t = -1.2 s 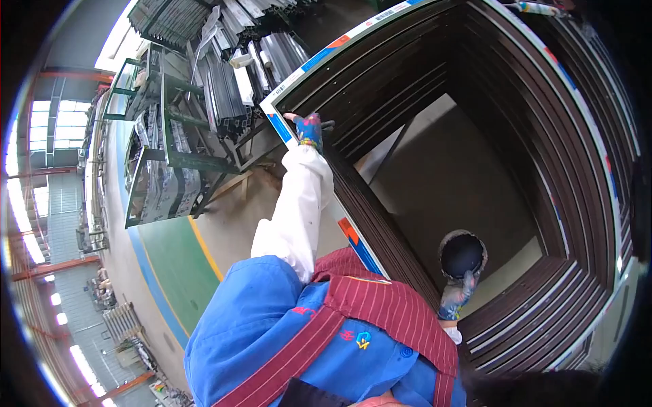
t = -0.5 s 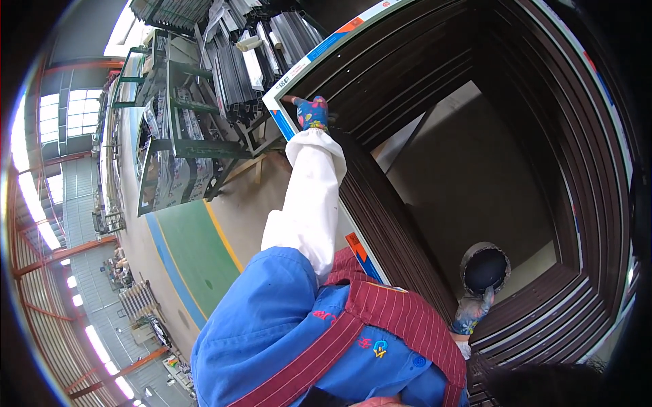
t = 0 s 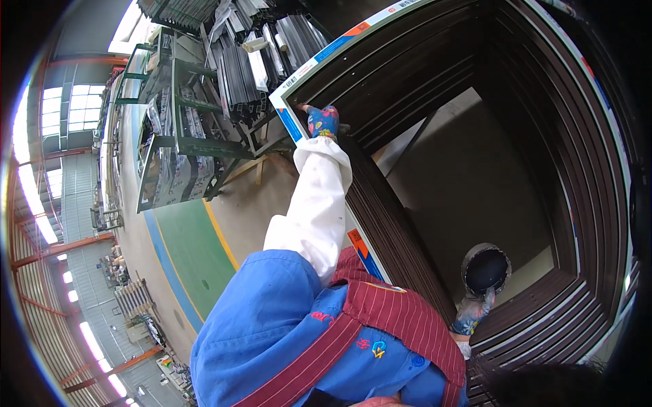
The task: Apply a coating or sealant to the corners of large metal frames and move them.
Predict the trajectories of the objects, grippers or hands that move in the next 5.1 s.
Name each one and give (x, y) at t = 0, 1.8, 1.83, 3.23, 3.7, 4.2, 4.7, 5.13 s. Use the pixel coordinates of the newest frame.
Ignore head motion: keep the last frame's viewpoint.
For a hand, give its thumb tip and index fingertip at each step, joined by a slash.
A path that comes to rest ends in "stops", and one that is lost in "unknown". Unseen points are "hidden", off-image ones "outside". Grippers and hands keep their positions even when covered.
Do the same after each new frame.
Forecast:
round metal can of dark coating: (486, 270) (480, 251) (482, 250) (484, 250) (489, 257) stops
left hand: (331, 107)/(297, 107) (459, 212)/(459, 197) (440, 186)/(434, 164) (463, 245)/(475, 231) (337, 130)/(336, 132) (320, 146)/(316, 132) (325, 125)/(320, 126) (310, 122)/(305, 121)
right hand: (488, 295)/(489, 283) (480, 278)/(484, 264) (482, 277)/(485, 264) (487, 277)/(486, 264) (490, 283)/(491, 272) stops

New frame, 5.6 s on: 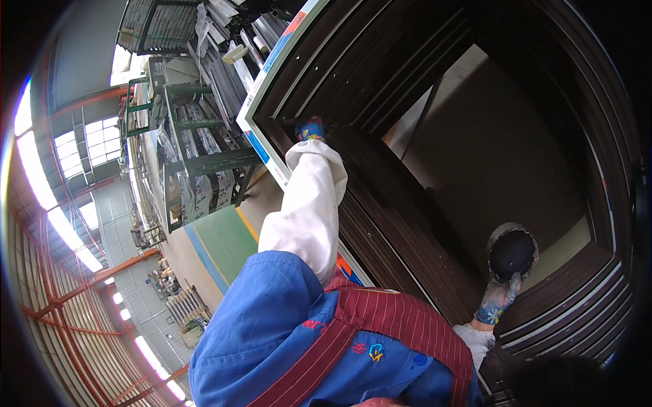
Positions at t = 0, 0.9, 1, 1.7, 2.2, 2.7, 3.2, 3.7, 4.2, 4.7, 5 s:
round metal can of dark coating: (512, 252) (513, 249) (514, 250) (509, 255) (449, 267) (325, 260) (279, 213) (259, 158) (219, 121) (252, 103) (260, 113)
left hand: (312, 124)/(310, 121) (307, 115)/(308, 122) (303, 109)/(305, 115) (431, 230)/(443, 192) (390, 335)/(407, 308) (283, 304)/(285, 288) (228, 258)/(230, 243) (204, 198)/(207, 184) (184, 144)/(190, 132) (187, 127)/(195, 114) (203, 125)/(215, 115)
right hand: (507, 282)/(513, 272) (512, 280)/(516, 266) (513, 280)/(517, 267) (513, 289)/(514, 267) (460, 294)/(457, 274) (337, 288)/(338, 267) (284, 233)/(290, 213) (263, 175)/(271, 158) (215, 138)/(226, 120) (252, 126)/(259, 113) (252, 136)/(279, 126)

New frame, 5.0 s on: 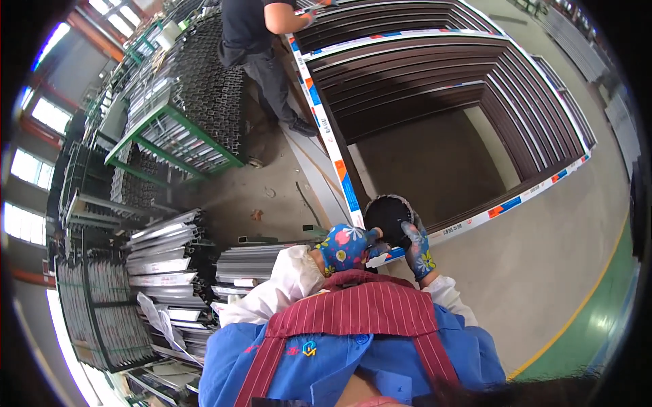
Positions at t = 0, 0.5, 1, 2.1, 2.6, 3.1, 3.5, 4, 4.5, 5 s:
round metal can of dark coating: (389, 221) (419, 219) (408, 214) (407, 215) (386, 168) (393, 154) (400, 174) (407, 176) stops
left hand: (379, 250)/(378, 236) (403, 233)/(401, 222) (394, 227)/(389, 219) (381, 203)/(387, 200) (363, 149)/(365, 146) (349, 101)/(352, 101) (310, 82)/(291, 75) (315, 81)/(295, 74) (324, 78)/(299, 74) (319, 78)/(299, 73)
right hand: (406, 227)/(405, 213) (432, 229)/(431, 215) (416, 224)/(421, 215) (409, 225)/(416, 221) (388, 178)/(391, 173) (401, 160)/(406, 156) (409, 179)/(411, 178) (417, 181)/(417, 181) stops

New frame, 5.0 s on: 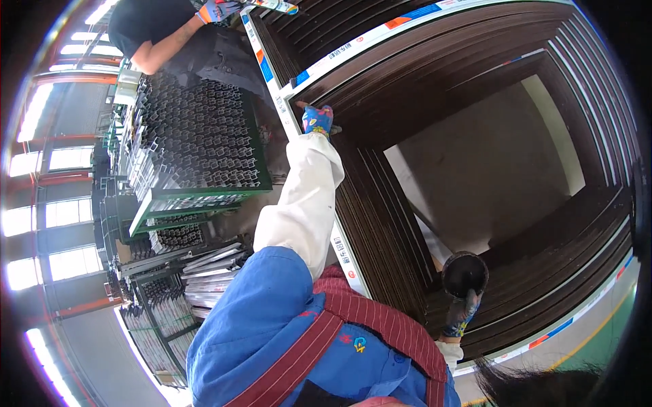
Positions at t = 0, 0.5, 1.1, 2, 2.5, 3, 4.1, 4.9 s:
round metal can of dark coating: (465, 276) (461, 275) (460, 272) (464, 257) (470, 254) (471, 262) (472, 262) hidden
left hand: (326, 108)/(294, 105) (321, 104)/(289, 101) (328, 109)/(295, 107) (450, 254)/(470, 239) (410, 186)/(408, 164) (321, 111)/(321, 115) (312, 121)/(309, 114) (333, 118)/(303, 114)
right hand: (473, 294)/(478, 277) (471, 294)/(475, 276) (469, 291)/(474, 275) (471, 273)/(475, 254) (478, 271)/(482, 255) (480, 280)/(482, 265) (481, 282)/(483, 269) unknown

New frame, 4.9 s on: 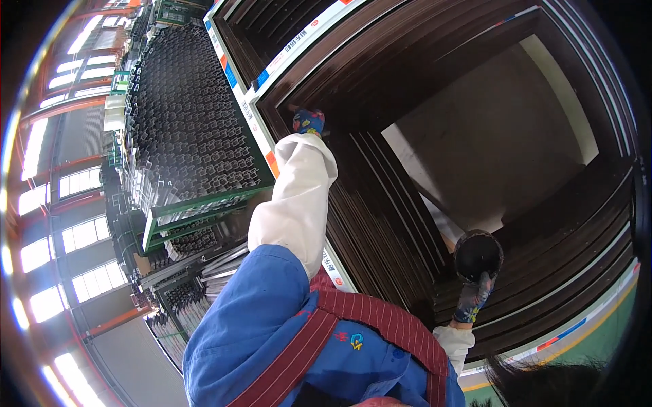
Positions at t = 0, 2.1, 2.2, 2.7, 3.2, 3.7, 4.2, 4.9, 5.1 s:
round metal can of dark coating: hidden (482, 252) (480, 250) (479, 251) (478, 252) (455, 265) (396, 266) (235, 162) (232, 136)
left hand: (318, 110)/(287, 110) (307, 98)/(314, 105) (322, 103)/(308, 99) (287, 101)/(302, 106) (436, 195)/(447, 171) (423, 294)/(429, 271) (353, 296)/(356, 272) (201, 193)/(205, 180) (192, 159)/(197, 150)

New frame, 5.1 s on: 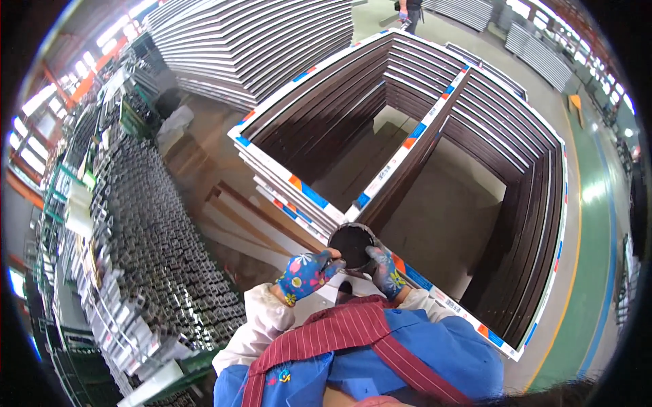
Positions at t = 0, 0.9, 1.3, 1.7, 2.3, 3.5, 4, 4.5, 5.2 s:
round metal can of dark coating: (352, 247) (407, 258) (379, 314) (387, 314) (319, 317) (290, 310) (291, 309) (292, 302) (308, 257)
left hand: (341, 265)/(337, 259) (338, 189)/(351, 191) (335, 198)/(352, 209) (335, 202)/(353, 213) (333, 208)/(348, 216) (338, 212)/(345, 225) (339, 226)/(345, 239) (338, 215)/(347, 228) (286, 207)/(299, 221)
right hand: (370, 247)/(359, 237) (401, 275)/(410, 270) (368, 329)/(380, 323) (376, 330)/(388, 322) (299, 325)/(322, 328) (265, 312)/(292, 320) (267, 311)/(293, 320) (269, 304)/(295, 313) (284, 257)/(298, 264)

